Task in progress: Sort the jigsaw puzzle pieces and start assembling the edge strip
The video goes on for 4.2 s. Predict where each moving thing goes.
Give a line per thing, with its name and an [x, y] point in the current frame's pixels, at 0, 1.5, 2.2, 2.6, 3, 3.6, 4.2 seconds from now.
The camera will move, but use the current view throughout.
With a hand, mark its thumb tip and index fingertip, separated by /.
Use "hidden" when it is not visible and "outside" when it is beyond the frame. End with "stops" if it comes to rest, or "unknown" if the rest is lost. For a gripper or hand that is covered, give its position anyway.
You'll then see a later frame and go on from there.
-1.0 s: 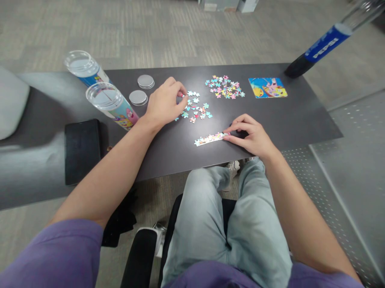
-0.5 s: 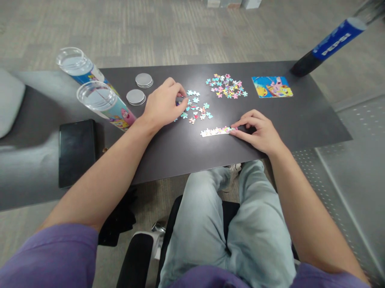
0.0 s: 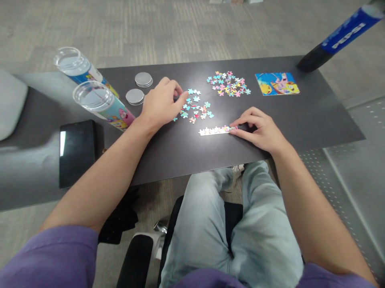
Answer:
left hand: [187, 93]/[186, 93] [193, 106]/[188, 87] [176, 77]/[181, 78] [201, 119]/[189, 86] [207, 118]/[195, 88] [179, 74]/[177, 74] [182, 90]/[175, 98]
right hand: [228, 132]/[228, 130] [215, 82]/[218, 86] [206, 120]/[204, 94] [201, 116]/[199, 95] [201, 105]/[199, 93] [213, 85]/[207, 86] [213, 86]/[209, 87]

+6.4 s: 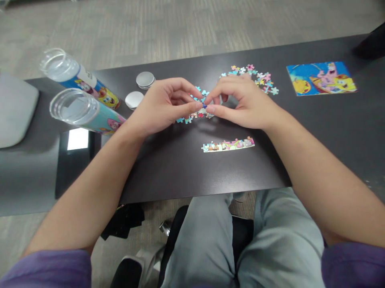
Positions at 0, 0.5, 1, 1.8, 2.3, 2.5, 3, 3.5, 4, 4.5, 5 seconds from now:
dark blue and white puzzle piece: [204, 104] [195, 134] [191, 151] stops
left hand: [221, 108]/[198, 100] [188, 73]/[182, 85] [183, 86]/[178, 94] [183, 99]/[181, 101] [189, 113]/[184, 107] [187, 110]/[184, 107] [180, 99]/[181, 101] [182, 99]/[178, 101] [182, 101]/[189, 97] [181, 100]/[187, 96] [174, 99]/[185, 97]
right hand: [200, 112]/[201, 110] [195, 127]/[201, 131] [186, 147]/[195, 143] [220, 78]/[229, 84] [219, 81]/[228, 86] [217, 83]/[227, 86] [217, 83]/[226, 87] [220, 85]/[226, 88] [218, 89]/[225, 92] [218, 90]/[226, 91] [221, 91]/[225, 92]

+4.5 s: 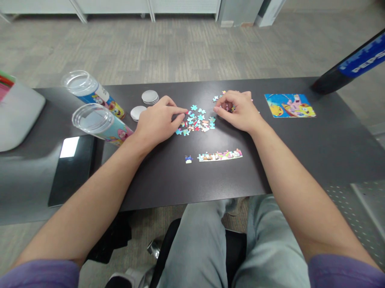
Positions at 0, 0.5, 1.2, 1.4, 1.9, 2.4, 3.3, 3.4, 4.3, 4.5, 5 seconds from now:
left hand: [180, 115]/[185, 112] [174, 114]/[184, 113] [176, 116]/[175, 120] [177, 115]/[176, 119] [178, 114]/[183, 116] [181, 117]/[188, 117] [179, 116]/[182, 116] [181, 117]/[182, 117] [182, 116]/[180, 119] [183, 116]/[181, 119] [190, 115]/[183, 117]
right hand: [212, 110]/[218, 111] [214, 110]/[218, 112] [214, 111]/[218, 112] [213, 111]/[218, 112] [214, 111]/[217, 112] [214, 111]/[217, 112] [213, 109]/[218, 111] [213, 109]/[218, 110] [197, 129]/[201, 127] [195, 130]/[201, 129] [194, 133]/[203, 135]

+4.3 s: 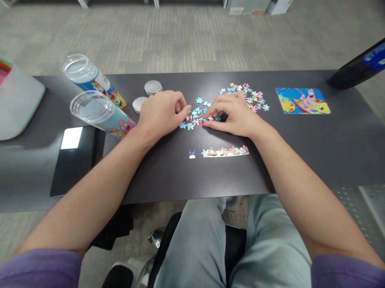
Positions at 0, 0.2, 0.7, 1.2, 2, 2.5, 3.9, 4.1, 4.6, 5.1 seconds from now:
red puzzle edge piece: [202, 123] [202, 124] [201, 130] [202, 130] [201, 139] [199, 150] stops
left hand: [186, 108]/[184, 112] [187, 109]/[185, 112] [196, 108]/[188, 110] [194, 108]/[187, 110] [188, 108]/[188, 109] [187, 105]/[189, 107] [185, 108]/[190, 107] [186, 107]/[190, 107] [202, 123]/[207, 96] [186, 108]/[190, 108]
right hand: [201, 123]/[206, 121] [200, 124]/[206, 123] [199, 127]/[207, 129] [199, 133]/[203, 127] [201, 142]/[203, 137] [198, 150]/[204, 150] [195, 152]/[203, 147] [198, 149]/[203, 146] [200, 148]/[201, 143] [200, 150]/[200, 143]

